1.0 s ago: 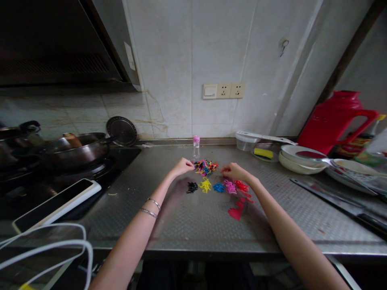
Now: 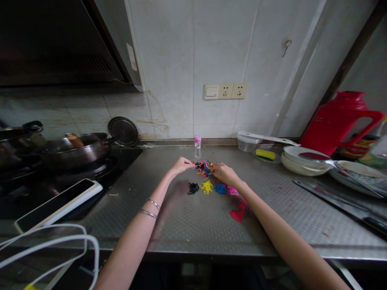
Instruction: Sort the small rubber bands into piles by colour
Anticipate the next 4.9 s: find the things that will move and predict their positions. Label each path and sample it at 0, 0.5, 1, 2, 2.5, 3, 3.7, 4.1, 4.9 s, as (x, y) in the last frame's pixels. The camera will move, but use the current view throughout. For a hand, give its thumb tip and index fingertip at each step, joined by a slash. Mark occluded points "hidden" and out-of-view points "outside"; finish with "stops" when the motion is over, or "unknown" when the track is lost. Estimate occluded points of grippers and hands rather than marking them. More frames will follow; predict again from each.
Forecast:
red rubber band: hidden hidden hidden hidden hidden (214, 169) (217, 169) (241, 178) hidden
left hand: (197, 166)/(195, 170) (196, 166)/(195, 168) (195, 166)/(195, 168) (201, 173)/(201, 174) (203, 171)/(203, 172) (201, 162)/(202, 164) (200, 164)/(201, 166) (201, 167)/(202, 168) (203, 173)/(203, 175)
right hand: (215, 173)/(211, 173) (216, 170)/(213, 170) (214, 169)/(212, 169) (217, 175)/(212, 174) (215, 176)/(211, 174) (216, 172)/(211, 172) (220, 171)/(216, 171) (245, 181)/(240, 181) (217, 146)/(214, 146)

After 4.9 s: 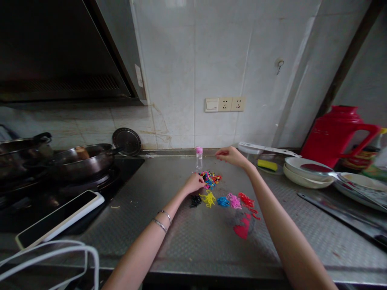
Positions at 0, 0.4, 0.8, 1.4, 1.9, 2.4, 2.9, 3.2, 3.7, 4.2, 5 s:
yellow rubber band: hidden (203, 174) (211, 192) hidden hidden hidden hidden hidden hidden hidden hidden
left hand: (205, 184)/(205, 187) (205, 174)/(205, 175) (210, 192)/(210, 192) (204, 175)/(205, 177) (198, 167)/(198, 169) (197, 170)/(198, 173) (207, 178)/(208, 177) (205, 177)/(206, 177) (199, 175)/(200, 177) (195, 180)/(196, 178) (207, 177)/(207, 178)
right hand: (219, 158)/(216, 158) (217, 171)/(214, 173) (212, 177)/(211, 178) (212, 179)/(212, 180) (214, 177)/(213, 179) (212, 175)/(210, 176) (210, 172)/(209, 172) (211, 172)/(210, 173) (213, 182)/(209, 184) (225, 171)/(221, 171) (227, 171)/(223, 171)

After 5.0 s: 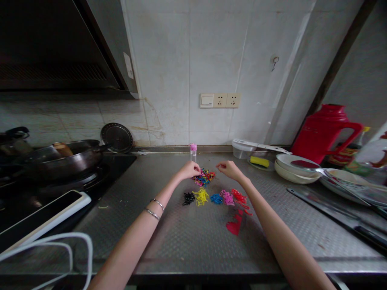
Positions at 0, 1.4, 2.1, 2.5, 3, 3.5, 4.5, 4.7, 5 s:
red rubber band: hidden (212, 171) (216, 166) (227, 175) hidden hidden hidden hidden hidden
pink rubber band: hidden hidden hidden hidden hidden (189, 175) (225, 190) hidden hidden
left hand: (201, 174)/(201, 175) (183, 149)/(184, 150) (183, 152)/(184, 154) (183, 160)/(184, 162) (186, 170)/(187, 169) (191, 177)/(188, 177) (222, 191)/(224, 191) (221, 190)/(223, 189) (195, 171)/(196, 171)
right hand: (220, 169)/(217, 168) (216, 172)/(210, 171) (220, 169)/(215, 166) (234, 180)/(226, 177) (224, 170)/(219, 168) (216, 167)/(211, 167) (219, 165)/(216, 165) (220, 167)/(216, 166) (219, 170)/(214, 168)

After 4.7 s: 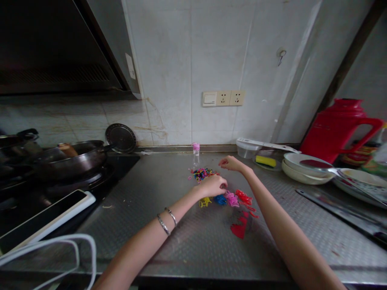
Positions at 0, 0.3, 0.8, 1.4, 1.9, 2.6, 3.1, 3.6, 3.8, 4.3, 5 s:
pink rubber band: hidden hidden hidden (197, 173) (229, 194) hidden hidden hidden hidden hidden hidden
red rubber band: hidden hidden hidden hidden hidden (216, 171) (221, 166) (237, 185) hidden hidden hidden
left hand: (225, 191)/(227, 189) (198, 171)/(199, 171) (191, 180)/(187, 179) (197, 174)/(197, 176) (228, 195)/(228, 195) (196, 167)/(197, 169) (197, 170)/(198, 172) (199, 170)/(199, 172) (200, 172)/(200, 173) (201, 183)/(203, 182) (200, 183)/(202, 183)
right hand: (224, 167)/(219, 166) (223, 170)/(217, 168) (221, 173)/(216, 172) (222, 175)/(216, 173) (222, 175)/(216, 174) (222, 172)/(218, 170) (226, 169)/(221, 167) (246, 189)/(237, 187) (243, 187)/(233, 183) (217, 182)/(212, 184) (217, 180)/(215, 181)

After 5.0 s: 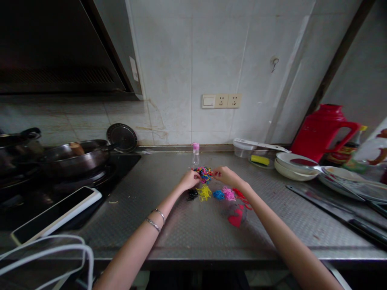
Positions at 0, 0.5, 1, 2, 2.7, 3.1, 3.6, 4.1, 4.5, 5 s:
blue rubber band: hidden (203, 179) (203, 179) (212, 184) hidden hidden hidden hidden hidden hidden
blue rubber band: hidden hidden hidden hidden hidden hidden hidden (215, 177) (221, 185) (221, 191)
left hand: (200, 180)/(202, 180) (204, 180)/(204, 182) (206, 179)/(204, 182) (212, 184)/(212, 185) (206, 178)/(206, 180) (197, 177)/(198, 179) (195, 177)/(196, 180) (197, 176)/(198, 178) stops
right hand: (216, 177)/(213, 178) (225, 191)/(221, 192) (223, 182)/(218, 181) (223, 184)/(218, 183) (219, 180)/(215, 180) (214, 181)/(213, 181) (209, 183)/(210, 183) (217, 180)/(215, 180) (224, 188)/(221, 188) (225, 193)/(222, 193)

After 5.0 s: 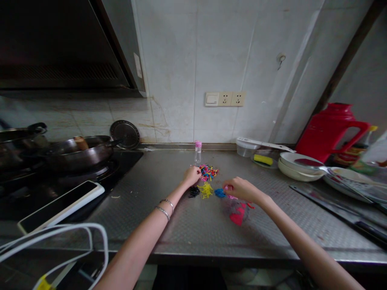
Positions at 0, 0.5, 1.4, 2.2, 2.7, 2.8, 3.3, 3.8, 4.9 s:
pink rubber band: hidden hidden hidden hidden hidden hidden (207, 173) (207, 173) (236, 182)
left hand: (201, 174)/(202, 175) (212, 183)/(214, 185) (196, 171)/(197, 170) (199, 176)/(201, 175) (210, 178)/(210, 174) (210, 178)/(210, 174) (209, 173)/(209, 174) (207, 173)/(208, 175) (236, 183)/(239, 182)
right hand: (226, 191)/(224, 191) (228, 185)/(225, 185) (216, 179)/(214, 178) (219, 175)/(218, 176) (219, 175)/(217, 175) (218, 175)/(216, 175) (217, 174)/(216, 174) (228, 188)/(225, 191) (240, 175)/(238, 174)

